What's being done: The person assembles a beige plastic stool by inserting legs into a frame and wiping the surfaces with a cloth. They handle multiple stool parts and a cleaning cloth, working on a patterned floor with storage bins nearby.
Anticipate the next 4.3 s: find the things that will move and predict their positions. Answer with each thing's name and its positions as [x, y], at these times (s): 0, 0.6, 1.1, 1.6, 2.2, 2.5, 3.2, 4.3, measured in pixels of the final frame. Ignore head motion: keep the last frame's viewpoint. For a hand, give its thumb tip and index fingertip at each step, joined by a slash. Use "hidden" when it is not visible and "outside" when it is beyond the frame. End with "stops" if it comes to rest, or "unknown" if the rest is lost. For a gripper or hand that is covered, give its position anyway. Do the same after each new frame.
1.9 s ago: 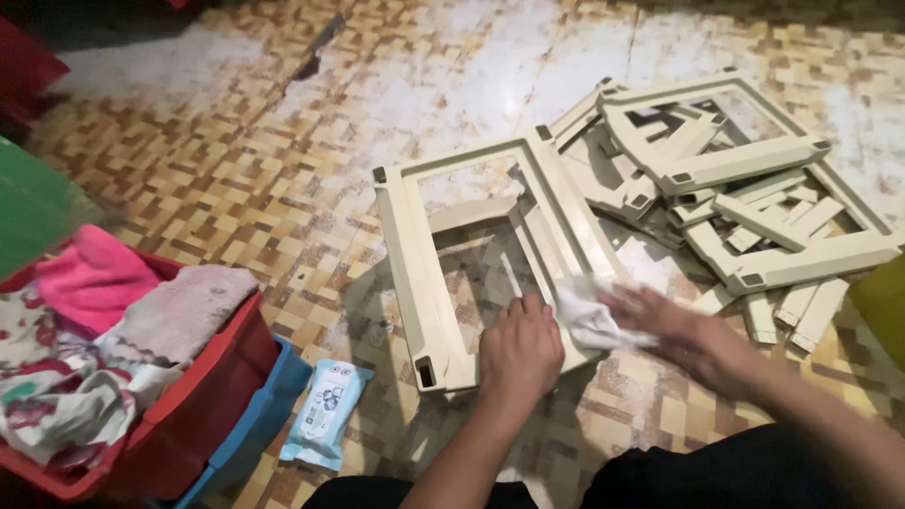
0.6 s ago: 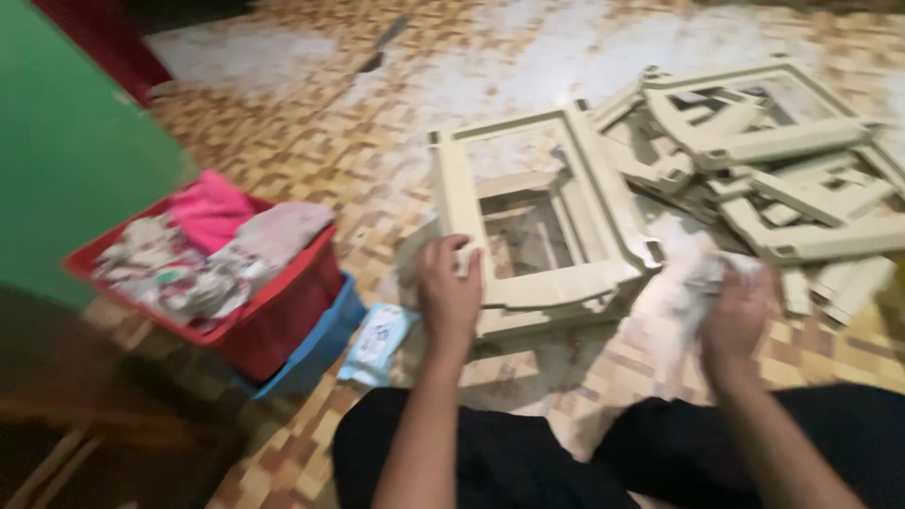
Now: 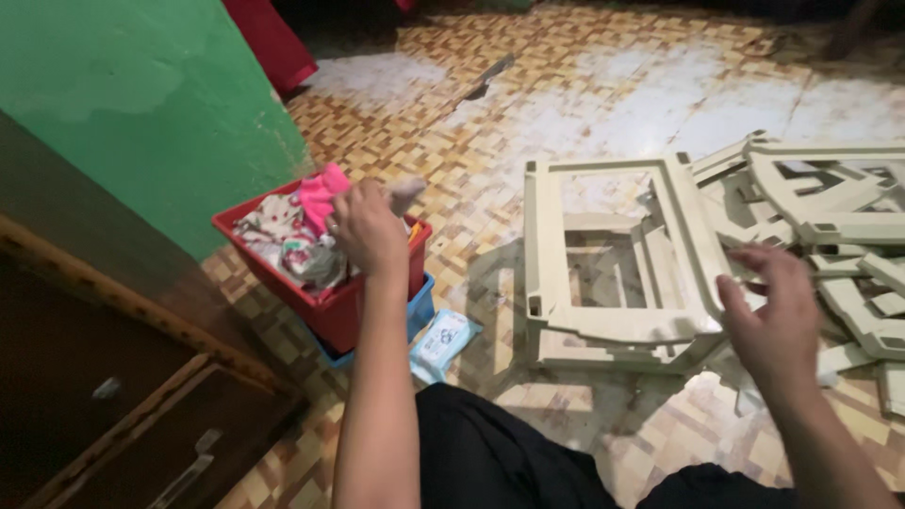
beige plastic stool frame: [619, 257] [616, 240] [612, 243] [634, 250] [638, 252] [632, 246] [634, 254] [638, 257]
pale pink cloth: [402, 195] [532, 289] [521, 173] [571, 296] [570, 173] [589, 243] [585, 314] [679, 151]
left hand: [388, 195]/[381, 189] [492, 228]/[539, 247] [521, 242]/[533, 255] [525, 246]/[537, 257] [551, 241]/[539, 248] [552, 240]/[538, 247] [552, 241]/[530, 238] [577, 232]/[540, 201]
right hand: [718, 277]/[735, 249] [531, 278]/[517, 255] [519, 165]/[516, 145] [583, 301]/[559, 268] [560, 181]/[557, 177] [572, 261]/[563, 242] [584, 335]/[581, 305] [644, 155]/[656, 151]

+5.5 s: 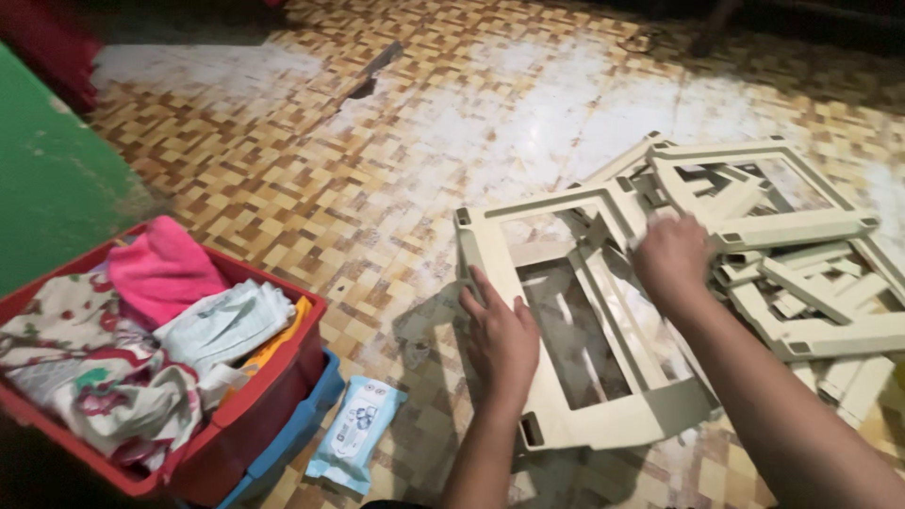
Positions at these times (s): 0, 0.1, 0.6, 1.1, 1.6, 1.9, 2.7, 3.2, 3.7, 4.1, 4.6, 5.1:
beige plastic stool frame: [583, 314] [578, 311] [569, 324] [564, 324] [548, 311] [555, 318] [594, 322] [601, 308] [593, 310] [565, 332] [582, 303] [551, 313]
pale pink cloth: [660, 219] [697, 272] [628, 208] [760, 489] [725, 377] [727, 382] hidden hidden hidden [717, 443] [625, 303] [638, 433]
left hand: [519, 299]/[467, 265] [515, 297]/[464, 264] [501, 302]/[460, 256] [496, 305]/[457, 265] [483, 302]/[438, 273] [555, 332]/[518, 294] [518, 327]/[472, 297] [514, 344]/[492, 288] [506, 338]/[486, 279] [541, 324]/[490, 280] [629, 375]/[598, 366] [545, 349]/[544, 343]
right hand: [653, 244]/[655, 239] [685, 300]/[693, 295] [646, 223]/[627, 212] [800, 491]/[764, 485] [743, 408]/[719, 391] [781, 369]/[737, 352] [649, 395]/[660, 371] [572, 444]/[567, 407] [582, 443]/[578, 421] [744, 419]/[730, 400] [643, 361]/[639, 343] [659, 428]/[651, 423]

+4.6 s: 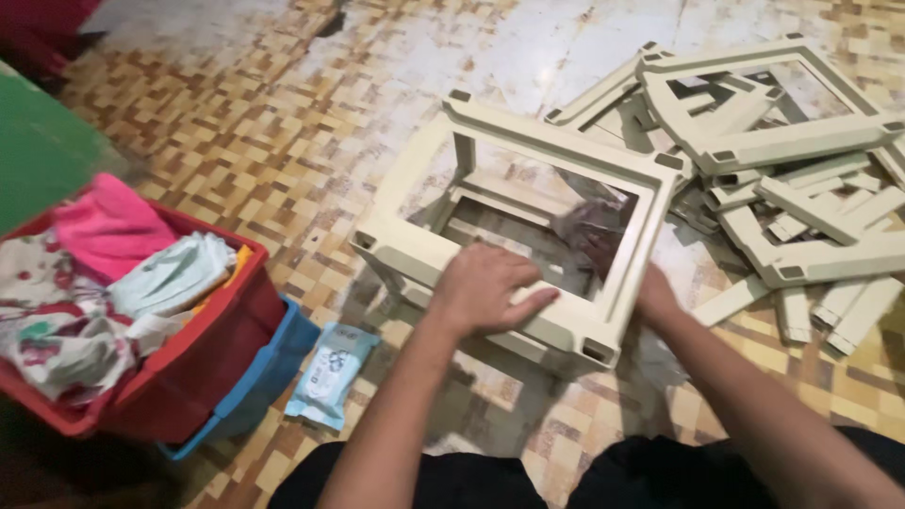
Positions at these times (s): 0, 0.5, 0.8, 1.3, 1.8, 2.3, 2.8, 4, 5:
beige plastic stool frame: [520, 226] [492, 247] [487, 242] [533, 232] [449, 197] [503, 195] [511, 204] [511, 228] [511, 228]
white wet wipe: [684, 343] [684, 343] [684, 343] [684, 343] [684, 343] [684, 343] [684, 343] [684, 343] [662, 386]
pale pink cloth: [590, 229] [590, 362] [604, 365] [626, 369] [593, 320] [564, 276] [551, 396] [604, 466] [565, 477]
beige plastic stool leg: [728, 303] [728, 303] [728, 303] [728, 303] [728, 303] [728, 303] [728, 303] [742, 342] [667, 348]
left hand: [550, 292]/[529, 287] [468, 271]/[473, 267] [569, 340]/[548, 270] [515, 349]/[565, 295] [522, 277]/[488, 226] [438, 286]/[458, 232] [501, 271]/[421, 243] [618, 446]/[586, 429] [628, 355]/[634, 365]
right hand: [606, 286]/[603, 269] [607, 348]/[603, 344] [577, 314]/[581, 295] [650, 365]/[642, 352] [513, 315]/[511, 292] [559, 280]/[560, 269] [575, 364]/[562, 348] [759, 344]/[738, 313] [649, 373]/[647, 359]

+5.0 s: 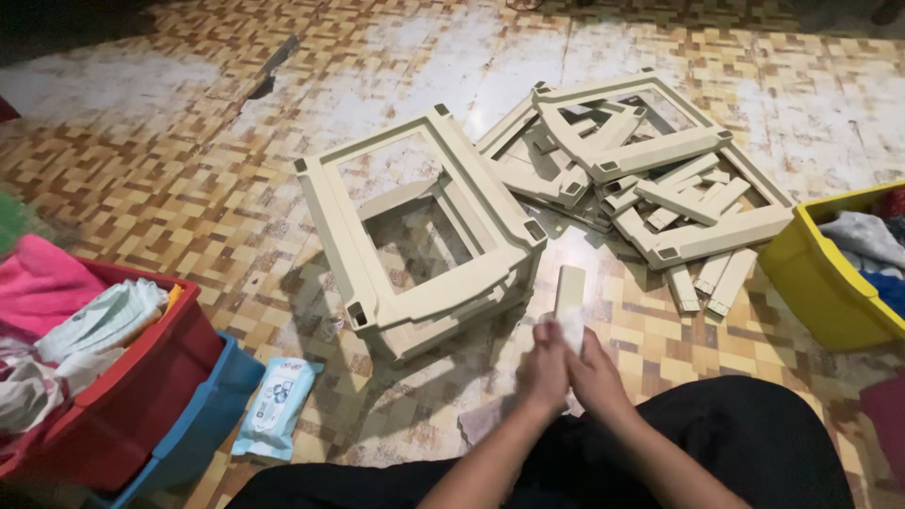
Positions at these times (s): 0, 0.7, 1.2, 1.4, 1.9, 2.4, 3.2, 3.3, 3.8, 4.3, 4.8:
beige plastic stool frame: [421, 229] [421, 229] [421, 229] [421, 229] [421, 229] [421, 229] [421, 221] [430, 222] [432, 217] [402, 228] [406, 226]
white wet wipe: [570, 336] [584, 313] [551, 328] [532, 337] [474, 297] [395, 286] [369, 283] [366, 281] [368, 297] [350, 169] [365, 271]
beige plastic stool leg: [568, 304] [593, 332] [523, 296] [480, 312] [294, 276] [341, 265] [321, 281] [332, 273] [346, 257] [261, 133] [344, 240]
left hand: [545, 321]/[556, 332] [561, 329]/[595, 361] [504, 317]/[505, 295] [482, 309]/[469, 306] [332, 278]/[318, 248] [351, 279]/[332, 247] [395, 327]/[356, 269] [389, 305]/[363, 268] [409, 304]/[371, 266] [401, 291]/[367, 255] [378, 298]/[354, 274]
right hand: [565, 333]/[565, 324] [590, 293]/[578, 303] [538, 344]/[549, 318] [524, 338]/[528, 317] [457, 310]/[457, 275] [395, 305]/[377, 283] [345, 305]/[334, 257] [342, 301]/[341, 270] [352, 270]/[351, 265] [268, 124]/[288, 109] [346, 247]/[388, 244]

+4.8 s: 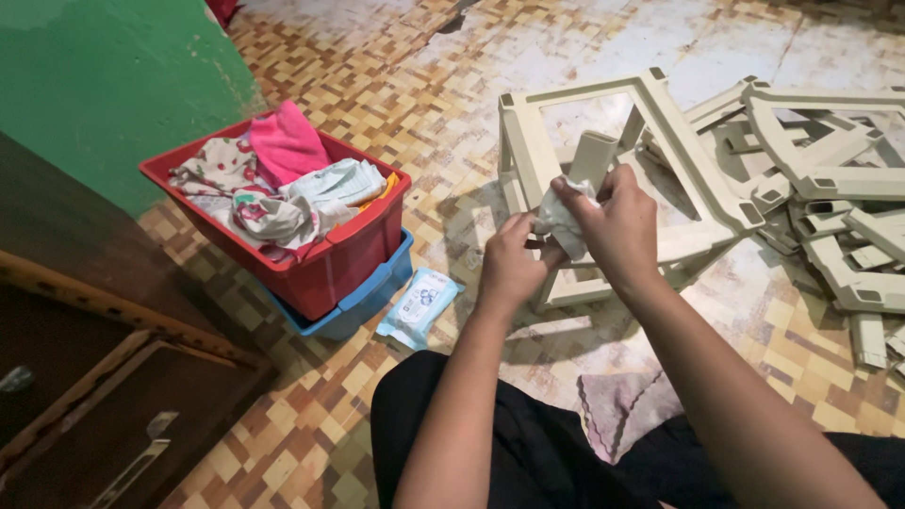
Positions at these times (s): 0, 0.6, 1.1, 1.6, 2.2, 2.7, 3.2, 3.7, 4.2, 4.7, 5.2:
beige plastic stool frame: [622, 184] [624, 186] [627, 171] [622, 199] [641, 208] stops
white wet wipe: [561, 216] [614, 188] [681, 221] [735, 247] [860, 385] [715, 439] [701, 376] [754, 358] [779, 338] [703, 349] [776, 324]
beige plastic stool leg: [583, 177] [571, 197] [573, 204] [555, 212] stops
beige plastic stool leg: [874, 345] [874, 345] [874, 345] [874, 345] [871, 341] [741, 336] [788, 312] [775, 353] [767, 369] [729, 343] [779, 340]
left hand: [564, 245]/[547, 217] [558, 252]/[554, 215] [560, 262]/[552, 225] [548, 271]/[542, 232] [716, 371]/[705, 352] [725, 362]/[733, 367] [704, 340]/[746, 342] [724, 352]/[757, 363] [737, 340]/[736, 346] [734, 337]/[704, 290] [775, 385]/[750, 337]
right hand: [560, 187]/[593, 197] [581, 200]/[580, 138] [572, 216]/[569, 161] [704, 229]/[733, 192] [854, 344]/[892, 346] [728, 390]/[739, 366] [731, 378]/[733, 327] [798, 293]/[785, 247] [819, 316]/[809, 321] [744, 337]/[719, 347] [846, 289]/[803, 284]

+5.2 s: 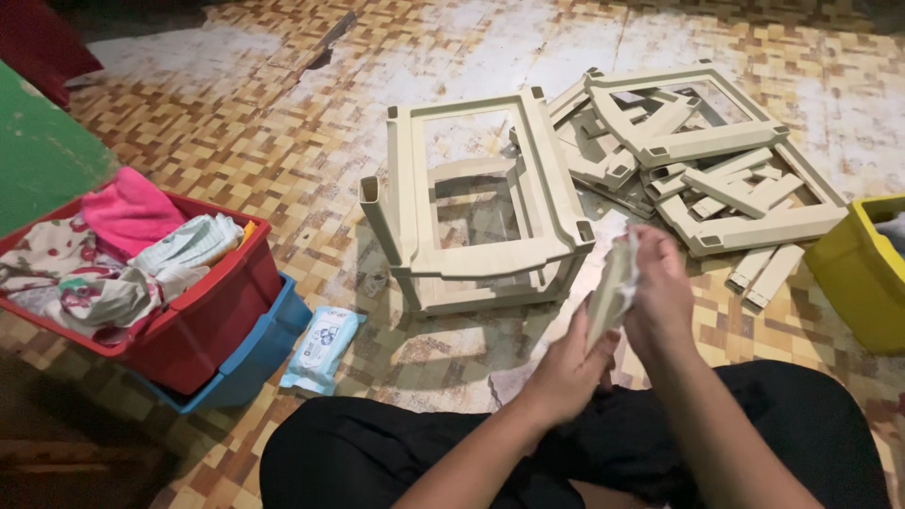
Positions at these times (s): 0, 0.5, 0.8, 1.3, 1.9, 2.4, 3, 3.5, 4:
white wet wipe: [626, 276] [567, 321] [634, 317] [625, 346] stops
beige plastic stool leg: [609, 290] [562, 269] [561, 264] [608, 234] [597, 185] [597, 191] [639, 172] [642, 186] [601, 191]
left hand: [610, 331]/[596, 293] [528, 279]/[547, 272] [554, 295]/[536, 288] [547, 280]/[526, 227] [536, 288]/[535, 235] [533, 287]/[535, 233] [539, 289]/[540, 236] [541, 288]/[538, 233] [570, 260]/[559, 235]
right hand: [652, 233]/[626, 236] [551, 336]/[572, 283] [615, 305]/[633, 267] [599, 272]/[590, 245] [590, 221]/[601, 197] [608, 229]/[611, 189] [603, 220]/[609, 189] [614, 221]/[601, 204] [595, 237]/[586, 190]

